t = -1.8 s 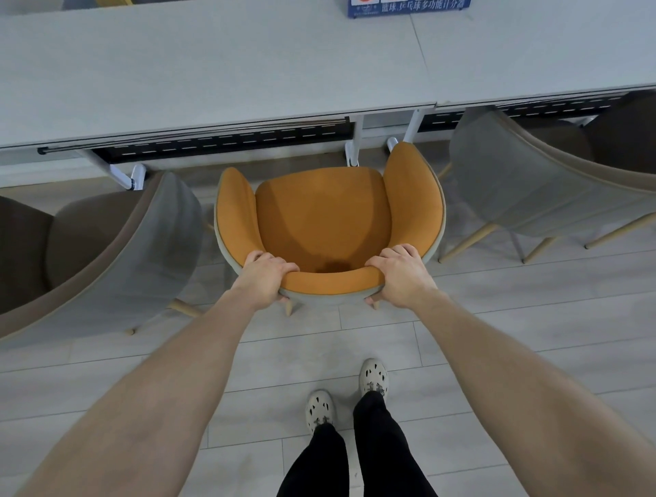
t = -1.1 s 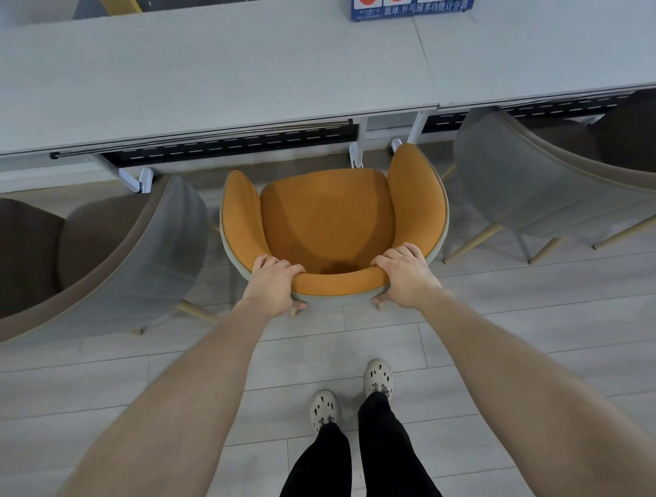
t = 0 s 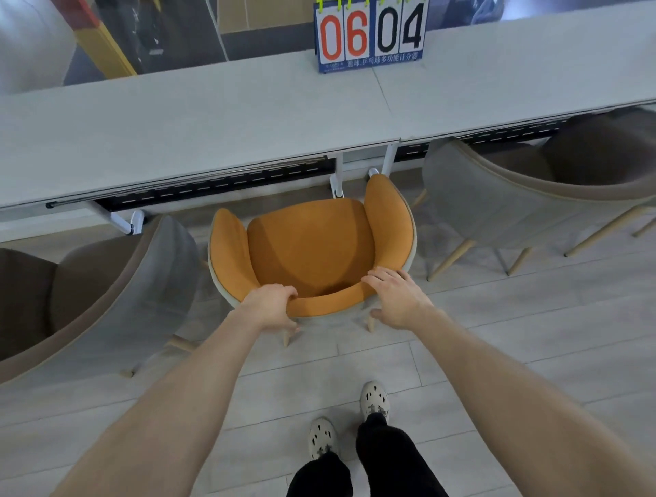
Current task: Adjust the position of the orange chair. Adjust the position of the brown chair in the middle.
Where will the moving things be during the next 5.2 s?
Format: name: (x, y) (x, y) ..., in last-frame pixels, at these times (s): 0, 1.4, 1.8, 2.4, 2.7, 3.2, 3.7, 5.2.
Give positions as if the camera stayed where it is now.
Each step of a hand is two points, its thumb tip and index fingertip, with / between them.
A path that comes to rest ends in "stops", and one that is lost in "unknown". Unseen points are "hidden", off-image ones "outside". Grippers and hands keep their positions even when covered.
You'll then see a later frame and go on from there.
orange upholstered chair: (313, 254) (360, 243) stops
brown upholstered chair: (533, 184) (549, 173) (543, 184) (552, 222) (535, 227) (523, 226) (513, 225) (495, 234)
left hand: (302, 328)/(297, 294) (548, 224)/(543, 188) (547, 223)/(546, 204) (598, 232)/(548, 226) (544, 244)/(499, 229) (520, 242)/(483, 219) (513, 240)/(477, 216) (508, 246)/(472, 219)
right hand: (369, 311)/(363, 277) (635, 216)/(622, 181) (628, 222)/(613, 199) outside/(653, 202) (643, 218)/outside (638, 218)/outside (633, 214)/outside (631, 221)/(654, 191)

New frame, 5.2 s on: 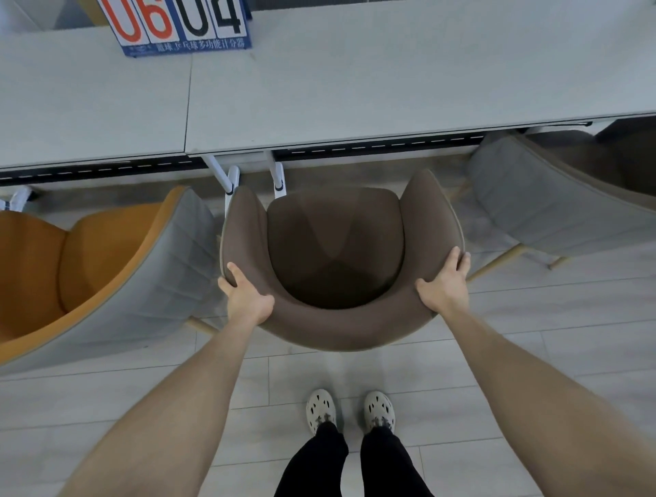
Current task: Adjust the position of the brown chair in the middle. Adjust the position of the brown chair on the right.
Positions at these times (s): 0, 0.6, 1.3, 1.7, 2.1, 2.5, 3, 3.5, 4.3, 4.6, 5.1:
brown upholstered chair: (338, 262) (338, 263) (301, 258) (318, 260) stops
brown upholstered chair: (572, 187) (572, 187) (572, 187) (572, 187) (591, 184) (577, 196) (598, 226) (606, 259) (595, 250) (598, 250) (620, 257)
left hand: (267, 297)/(228, 262) (273, 295)/(231, 267) (497, 250)/(482, 240) (622, 207)/(581, 203) (613, 180)/(546, 168) (583, 203)/(538, 174) (589, 242)/(547, 208) (601, 293)/(552, 262) (580, 281)/(528, 258) (581, 282)/(527, 258) (597, 290)/(543, 264)
right hand: (419, 282)/(457, 249) (419, 279)/(460, 251) (617, 315)/(617, 303) outside outside outside outside outside outside outside outside

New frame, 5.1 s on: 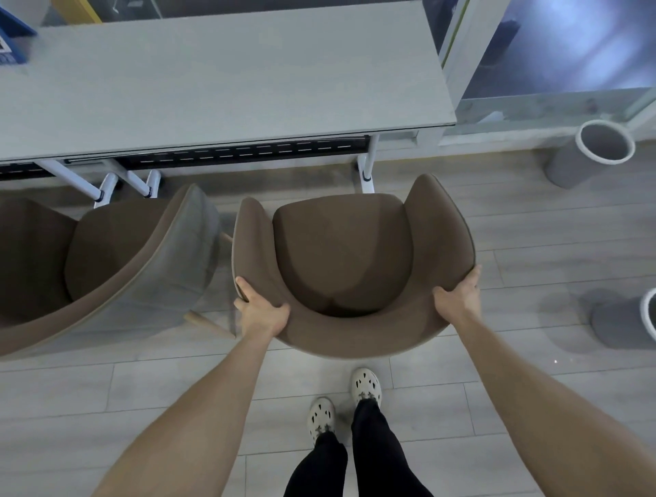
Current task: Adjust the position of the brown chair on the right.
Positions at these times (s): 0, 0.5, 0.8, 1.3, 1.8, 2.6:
brown upholstered chair: (102, 272) (102, 272) (102, 272) (102, 272) (102, 272) (90, 279)
brown upholstered chair: (351, 271) (358, 253) (357, 246) stops
left hand: (286, 304)/(235, 278) (294, 283)/(246, 259) (290, 280)/(245, 252) (289, 281)/(250, 250) (264, 282)/(249, 270) (132, 303)/(140, 259)
right hand: (441, 289)/(483, 269) (445, 265)/(487, 245) (443, 259)/(485, 238) (440, 260)/(485, 239) (363, 254)/(379, 244) (260, 302)/(256, 253)

